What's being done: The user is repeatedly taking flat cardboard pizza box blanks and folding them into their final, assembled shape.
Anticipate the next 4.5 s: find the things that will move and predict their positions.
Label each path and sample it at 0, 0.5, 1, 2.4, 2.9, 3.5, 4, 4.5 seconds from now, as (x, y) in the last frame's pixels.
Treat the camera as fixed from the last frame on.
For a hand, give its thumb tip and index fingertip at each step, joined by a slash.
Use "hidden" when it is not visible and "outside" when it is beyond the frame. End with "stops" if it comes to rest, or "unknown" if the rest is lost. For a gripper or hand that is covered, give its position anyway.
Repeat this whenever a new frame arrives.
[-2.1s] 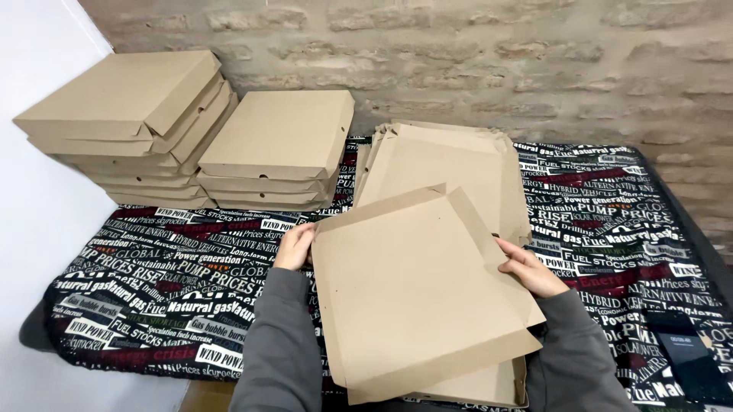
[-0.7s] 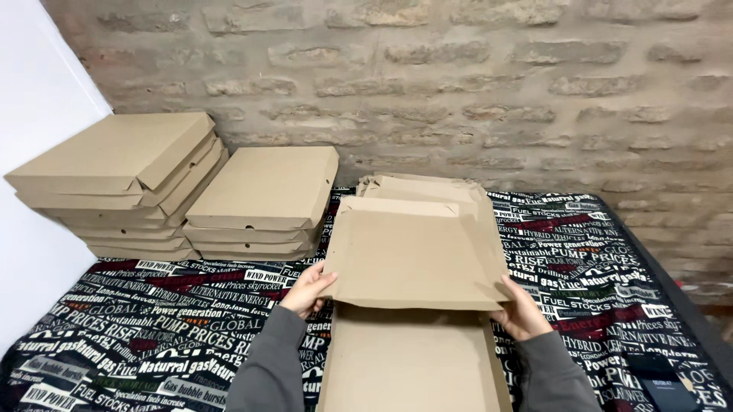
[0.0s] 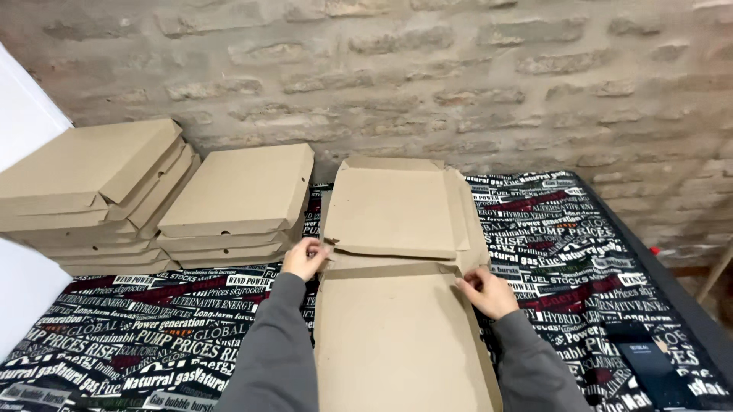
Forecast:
brown cardboard pizza box tray with hole: (401, 343) (401, 380) (400, 394) (406, 263) (391, 242) (384, 233) (385, 221) (394, 228)
left hand: (328, 250)/(319, 244) (322, 295)/(325, 290) (328, 311)/(335, 297) (328, 295)/(325, 268) (335, 290)/(329, 267) (321, 292)/(317, 271) (322, 289)/(316, 267) (335, 277)/(300, 258)
right hand: (458, 280)/(468, 281) (456, 285)/(452, 281) (462, 293)/(454, 288) (508, 252)/(491, 256) (472, 280)/(467, 268) (457, 294)/(457, 256) (461, 278)/(468, 254) (469, 271)/(480, 258)

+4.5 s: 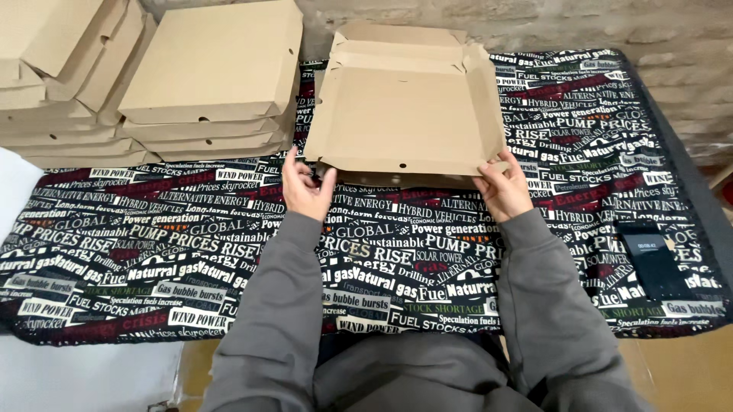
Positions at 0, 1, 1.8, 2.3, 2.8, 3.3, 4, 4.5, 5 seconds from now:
brown cardboard pizza box tray with hole: (403, 112) (408, 95) (414, 111) (416, 111) (416, 111) (416, 111) (416, 111) (416, 111) hidden
brown cardboard pizza box tray with hole: (215, 57) (215, 57) (215, 57) (215, 57) (213, 61) (326, 146) (368, 193) (225, 35) (411, 75)
brown cardboard pizza box lid: hidden hidden hidden hidden hidden hidden (409, 262) (383, 270) (402, 283)
left hand: (332, 170)/(292, 148) (358, 149)/(353, 140) (363, 181)/(358, 151) (368, 186)/(361, 147) (278, 110)/(271, 86) (373, 231)/(384, 219) (269, 247)/(259, 218) (112, 114)/(101, 125) (292, 130)/(292, 111)
right hand: (483, 165)/(496, 150) (470, 172)/(482, 148) (459, 186)/(467, 158) (461, 188)/(476, 156) (463, 180)/(476, 150) (489, 159)/(488, 149) (484, 222)/(477, 217) (459, 224)/(459, 219) (484, 163)/(487, 141)

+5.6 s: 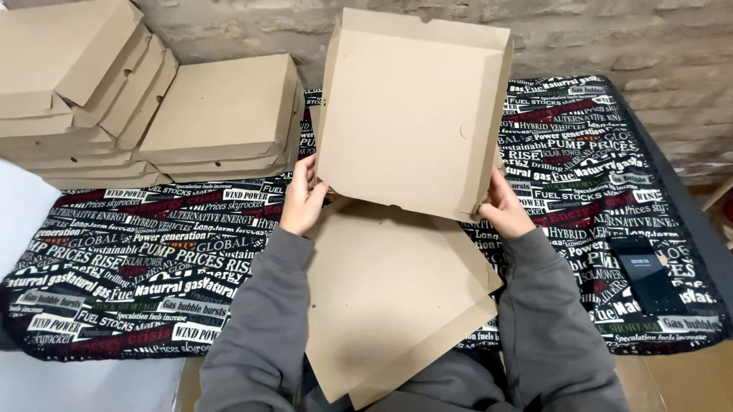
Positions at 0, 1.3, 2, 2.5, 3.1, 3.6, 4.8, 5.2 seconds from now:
brown cardboard pizza box lid: (395, 298) (395, 298) (395, 298) (392, 285) (400, 235) (405, 251) (414, 170) (414, 134)
left hand: (324, 182)/(318, 154) (328, 172)/(329, 151) (333, 155)/(332, 142) (293, 233)/(269, 237) (291, 171)/(296, 162) (302, 212)/(307, 203) (324, 194)/(323, 183) (325, 158)/(321, 142)
right hand: (479, 212)/(483, 156) (463, 194)/(490, 148) (473, 180)/(486, 165) (440, 228)/(439, 227) (465, 196)/(458, 189) (464, 204)/(457, 200) (507, 162)/(486, 159) (499, 174)/(507, 153)

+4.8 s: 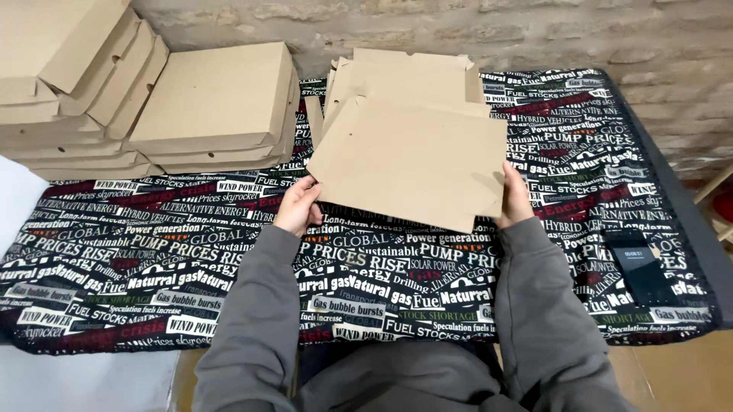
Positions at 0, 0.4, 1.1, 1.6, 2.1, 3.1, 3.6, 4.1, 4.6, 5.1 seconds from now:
brown cardboard pizza box lid: (410, 162) (412, 126) (402, 112) stops
brown cardboard pizza box lid: (48, 37) (48, 37) (48, 37) (48, 37) (13, 38) (13, 67) (185, 117) (229, 112) (239, 110) (431, 209)
left hand: (319, 187)/(317, 176) (320, 151)/(315, 134) (208, 99)/(190, 77) (97, 100)/(33, 51) (47, 87)/(43, 76) (63, 104)/(58, 86) (183, 168)/(179, 158) (242, 190)/(239, 157) (239, 154)/(239, 143) (361, 261)/(374, 254)
right hand: (503, 155)/(482, 152) (494, 167)/(503, 147) (448, 195)/(449, 183) (458, 197)/(461, 178) (459, 198)/(460, 181) (455, 198)/(456, 184) (451, 198)/(449, 182) (450, 200)/(449, 183) (449, 199)/(448, 183) (481, 173)/(476, 159)

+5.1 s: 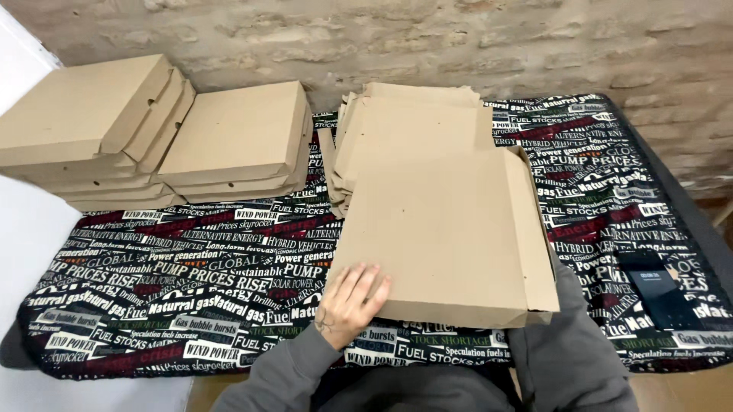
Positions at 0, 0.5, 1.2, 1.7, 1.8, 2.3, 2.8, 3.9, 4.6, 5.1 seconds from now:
brown cardboard pizza box lid: (441, 235) (381, 186) (186, 263) (220, 268) stops
brown cardboard pizza box tray with hole: (531, 212) (439, 247) (415, 268) (404, 284) (404, 286) (408, 278) (379, 210) (403, 244) (418, 229) (398, 201)
left hand: (376, 286)/(388, 279) (295, 282)/(298, 271) (177, 346)/(175, 335) (283, 349)/(271, 331) (302, 345)/(287, 320) (317, 321)/(323, 311) (328, 281)/(314, 259) (283, 228)/(288, 216) (305, 245)/(310, 229) (294, 241)/(301, 225)
right hand: (490, 198)/(484, 186) (513, 186)/(506, 186) (490, 220)/(482, 193) (488, 216)/(479, 208) (488, 218)/(478, 211) (496, 202)/(500, 185) (475, 220)/(468, 214) (503, 213)/(494, 197) (531, 188)/(526, 186) (505, 192)/(481, 202)

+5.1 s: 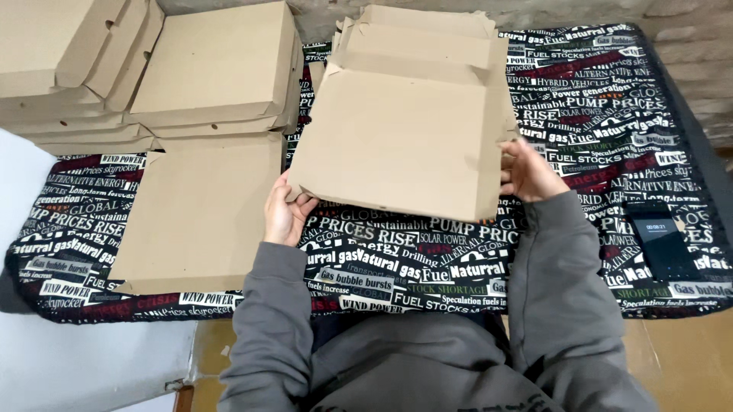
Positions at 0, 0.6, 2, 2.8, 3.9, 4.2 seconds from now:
brown cardboard pizza box lid: (203, 214) (203, 214) (203, 214) (201, 214) (308, 281) (355, 224)
brown cardboard pizza box tray with hole: (401, 143) (412, 91) (417, 94) (419, 85) stops
left hand: (289, 186)/(295, 169) (313, 136)/(311, 119) (331, 140)/(313, 132) (264, 281)/(269, 266) (423, 317)/(426, 310) (385, 315)/(364, 285)
right hand: (520, 135)/(491, 146) (499, 155)/(493, 139) (487, 152)/(496, 135) (471, 162)/(469, 150) (389, 246)/(375, 205) (441, 190)/(423, 164)

